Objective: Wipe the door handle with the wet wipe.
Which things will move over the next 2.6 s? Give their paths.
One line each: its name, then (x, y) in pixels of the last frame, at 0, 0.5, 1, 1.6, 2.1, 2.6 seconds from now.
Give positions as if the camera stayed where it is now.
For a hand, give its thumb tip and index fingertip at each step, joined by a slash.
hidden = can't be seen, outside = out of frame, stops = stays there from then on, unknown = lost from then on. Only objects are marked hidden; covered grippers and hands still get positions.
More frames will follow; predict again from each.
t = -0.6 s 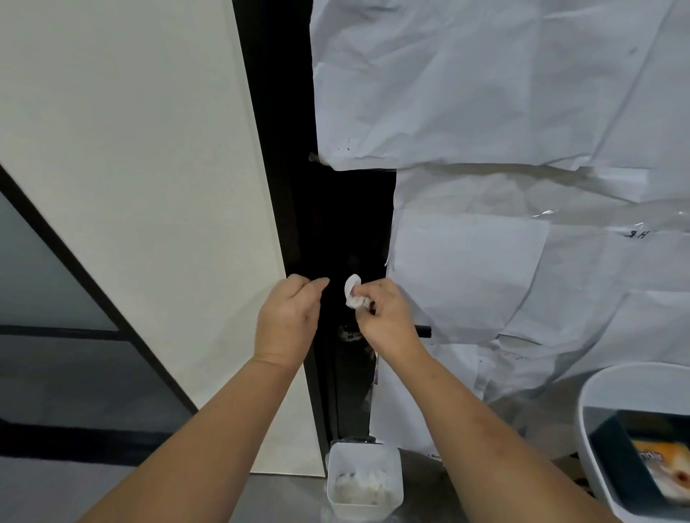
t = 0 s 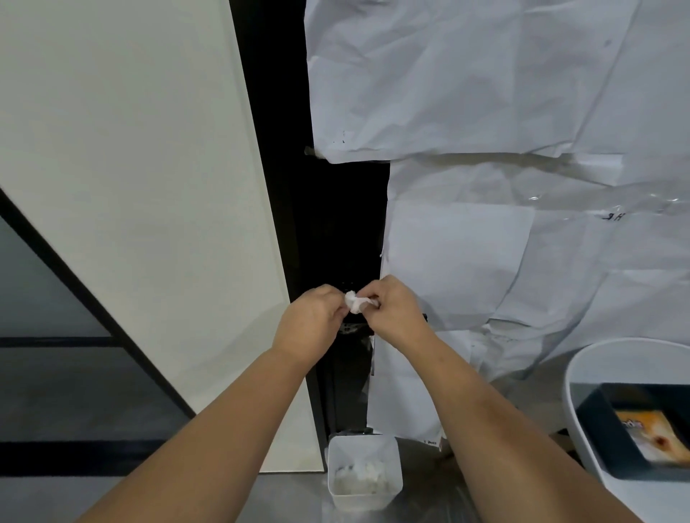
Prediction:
crumpled white wet wipe: (356, 302) (361, 307) (373, 307) (387, 310) (398, 368) (386, 441)
left hand: (345, 306)/(345, 306) (355, 312)/(353, 315) (365, 318)/(364, 321) (374, 321)/(374, 324) (391, 370)/(391, 366) (377, 444)/(380, 440)
right hand: (363, 304)/(357, 297) (380, 319)/(368, 314) (399, 326)/(385, 322) (417, 325)/(398, 322) (417, 371)/(410, 370) (404, 442)/(394, 440)

